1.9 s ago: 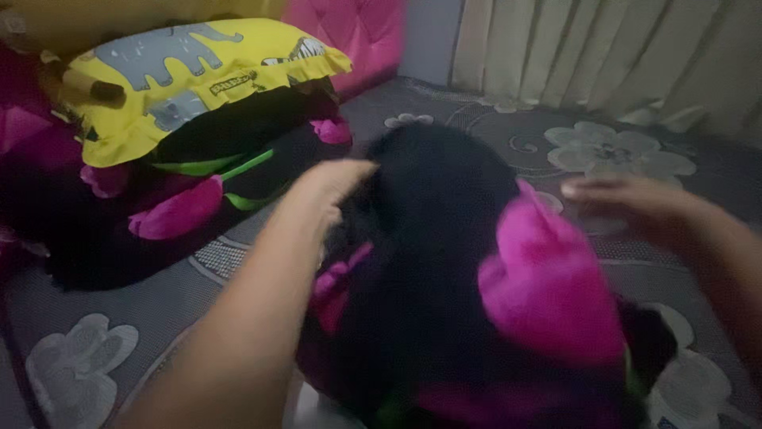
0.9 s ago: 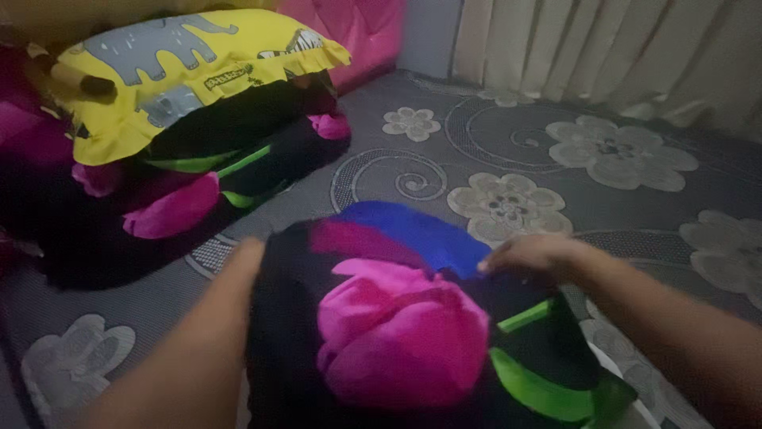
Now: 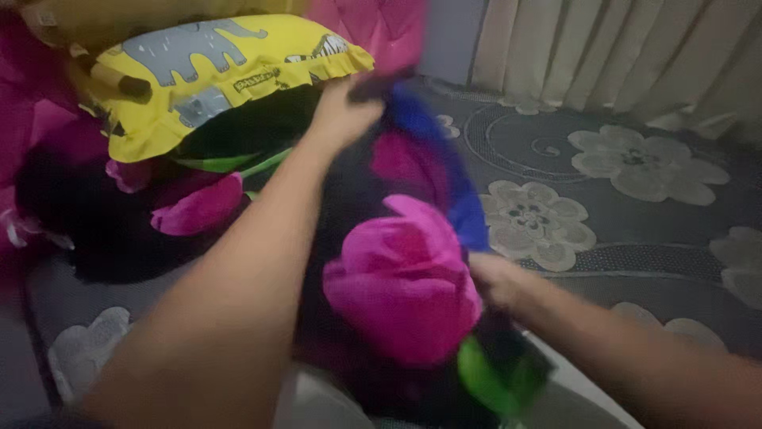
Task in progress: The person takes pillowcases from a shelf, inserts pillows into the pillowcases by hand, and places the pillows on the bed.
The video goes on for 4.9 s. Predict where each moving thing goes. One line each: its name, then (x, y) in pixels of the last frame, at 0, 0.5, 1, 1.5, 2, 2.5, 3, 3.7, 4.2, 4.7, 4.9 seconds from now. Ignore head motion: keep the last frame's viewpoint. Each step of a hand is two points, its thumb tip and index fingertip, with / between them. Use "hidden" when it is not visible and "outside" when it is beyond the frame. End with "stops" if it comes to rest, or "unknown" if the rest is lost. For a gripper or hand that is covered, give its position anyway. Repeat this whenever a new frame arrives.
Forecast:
blue pillow: (450, 185) (462, 235) (428, 261) (483, 256) (425, 268) (406, 308) (412, 296) (382, 286) (411, 288) (454, 309) (462, 302)
black pillowcase with pink tulips: (399, 268) (354, 174) (307, 246) (325, 253) (263, 261) (254, 263) (281, 234) (288, 230) (299, 242) (351, 239) (325, 266)
left hand: (377, 103)/(375, 73) (385, 227)/(407, 210) (335, 284)/(304, 255) (378, 243)/(383, 239) (216, 260)/(244, 292) (280, 266)/(277, 272) (295, 254)/(292, 237) (293, 236)/(289, 246) (374, 209)/(366, 200) (352, 313)/(354, 309) (396, 345)/(393, 332)
right hand: (438, 255)/(428, 265) (504, 209)/(552, 184) (418, 349)/(418, 267) (419, 327)/(433, 265) (419, 290)/(436, 261) (376, 255)/(381, 248) (363, 210)/(376, 196) (346, 230)/(346, 218) (381, 207)/(404, 185) (443, 214)/(446, 216) (452, 229)/(452, 238)

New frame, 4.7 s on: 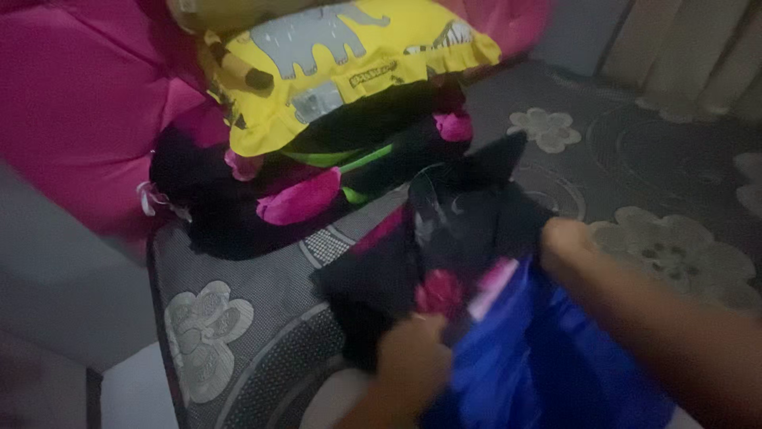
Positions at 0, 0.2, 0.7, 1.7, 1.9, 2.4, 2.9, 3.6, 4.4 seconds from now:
blue pillow: (548, 357) (562, 354) (524, 366) outside outside outside outside outside (556, 427)
black pillowcase with pink tulips: (435, 250) (404, 277) (404, 248) (532, 296) (529, 330) (556, 346) (511, 325) (551, 313) (555, 293)
left hand: (435, 347)/(436, 341) (484, 401)/(480, 382) (531, 245)/(523, 231) outside/(555, 418) (462, 280)/(494, 221) (503, 383)/(490, 363) outside/(397, 328) (412, 353)/(415, 309) (404, 325)/(401, 292)
right hand: (542, 234)/(543, 235) (551, 255)/(549, 264) (546, 327)/(550, 333) (611, 319)/(593, 313) outside (644, 343)/(623, 338) (614, 322)/(591, 317) (689, 370)/(659, 361) (654, 355)/(633, 347)

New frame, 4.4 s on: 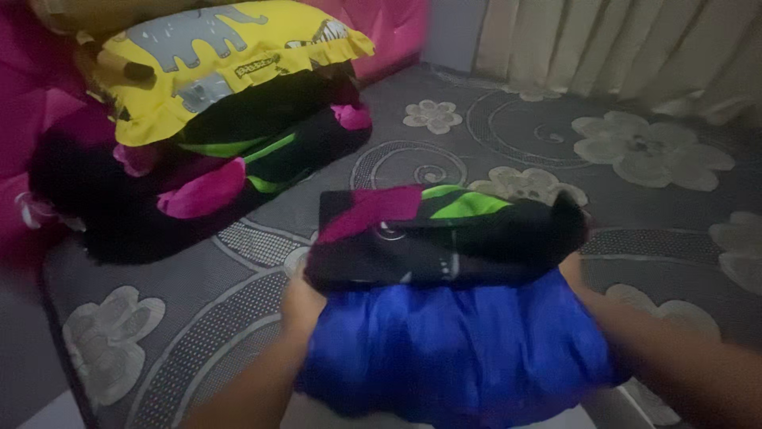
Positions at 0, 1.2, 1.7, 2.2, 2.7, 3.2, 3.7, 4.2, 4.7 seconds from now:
blue pillow: (458, 343) (398, 188) (439, 309) (464, 322) (469, 327) (483, 329) (451, 314) (427, 284) (418, 320)
black pillowcase with pink tulips: (443, 236) (418, 327) (412, 196) (409, 200) (405, 208) (438, 225) (423, 210) (423, 193) (400, 218)
left hand: (324, 291)/(319, 262) (547, 156)/(532, 138) (343, 214)/(336, 223) (380, 234)/(362, 238) (412, 241)/(407, 238) (392, 286)/(376, 265) (339, 251)/(339, 250) (295, 218)/(299, 202) (311, 292)/(308, 295)
right hand: (519, 267)/(508, 268) (402, 326)/(394, 282) (470, 223)/(482, 227) (436, 221)/(440, 222) (443, 229)/(439, 212) (587, 266)/(585, 246) (577, 239)/(572, 231) (580, 220)/(576, 214) (493, 314)/(468, 240)

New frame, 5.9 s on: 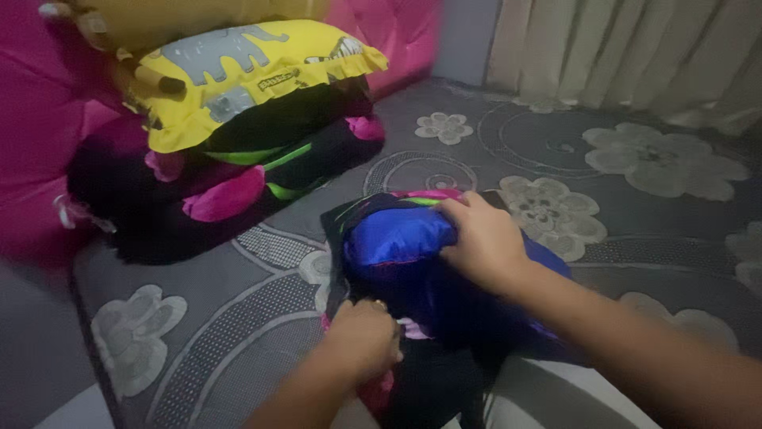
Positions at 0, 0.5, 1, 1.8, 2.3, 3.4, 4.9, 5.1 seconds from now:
blue pillow: (435, 268) (444, 263) (543, 317) (502, 238) hidden hidden hidden hidden
black pillowcase with pink tulips: (411, 328) (421, 340) (434, 286) (457, 287) (467, 300) (394, 207) (413, 207) (401, 207)
left hand: (397, 362)/(382, 348) (432, 329)/(431, 322) (408, 214)/(400, 212) (492, 256)/(525, 213) (405, 231)/(388, 250) (416, 72)/(400, 54) (313, 167)/(319, 165) (288, 174)/(267, 178)
right hand: (446, 251)/(438, 211) (452, 252)/(437, 215) (431, 235)/(427, 259) (523, 247)/(537, 248) (542, 231)/(560, 239) (492, 206)/(500, 217) (542, 128)/(543, 136) (530, 114)/(535, 120)

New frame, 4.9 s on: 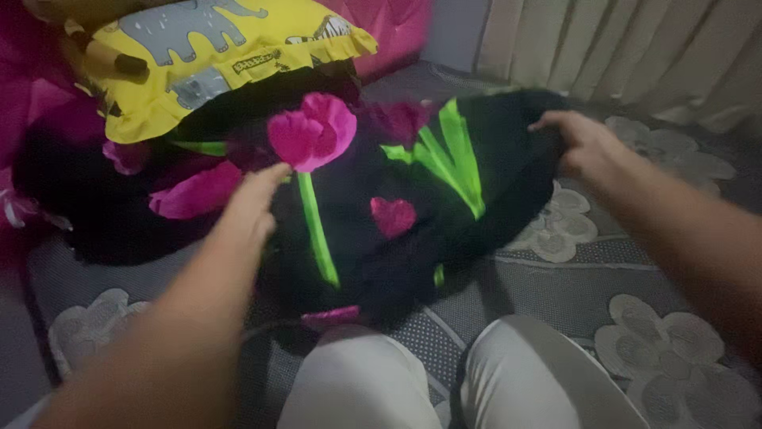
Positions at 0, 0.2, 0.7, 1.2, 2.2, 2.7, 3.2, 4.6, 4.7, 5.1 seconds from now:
black pillowcase with pink tulips: (399, 203) (386, 203) (381, 225) stops
left hand: (290, 162)/(297, 160) (262, 169)/(239, 173) (344, 233)/(316, 225) (346, 199)/(320, 197) (209, 141)/(196, 142) outside unknown
right hand: (539, 126)/(539, 134) (528, 111)/(531, 116) (423, 175)/(427, 163) (347, 200)/(347, 189) (203, 135)/(199, 138) outside unknown

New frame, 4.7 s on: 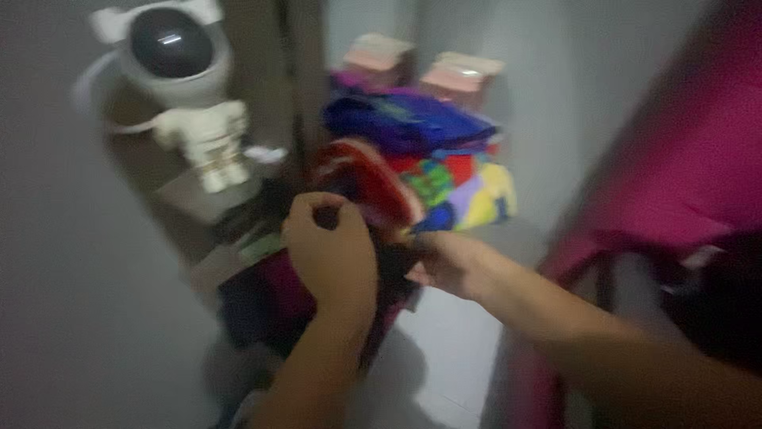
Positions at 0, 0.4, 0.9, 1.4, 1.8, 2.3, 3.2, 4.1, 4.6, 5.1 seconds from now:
black pillowcase with pink tulips: (298, 286) (621, 203) outside hidden outside outside hidden hidden outside outside
left hand: (347, 207)/(335, 200) (671, 193)/(675, 177) outside unknown
right hand: (409, 239)/(399, 240) (627, 282)/(597, 297) outside unknown

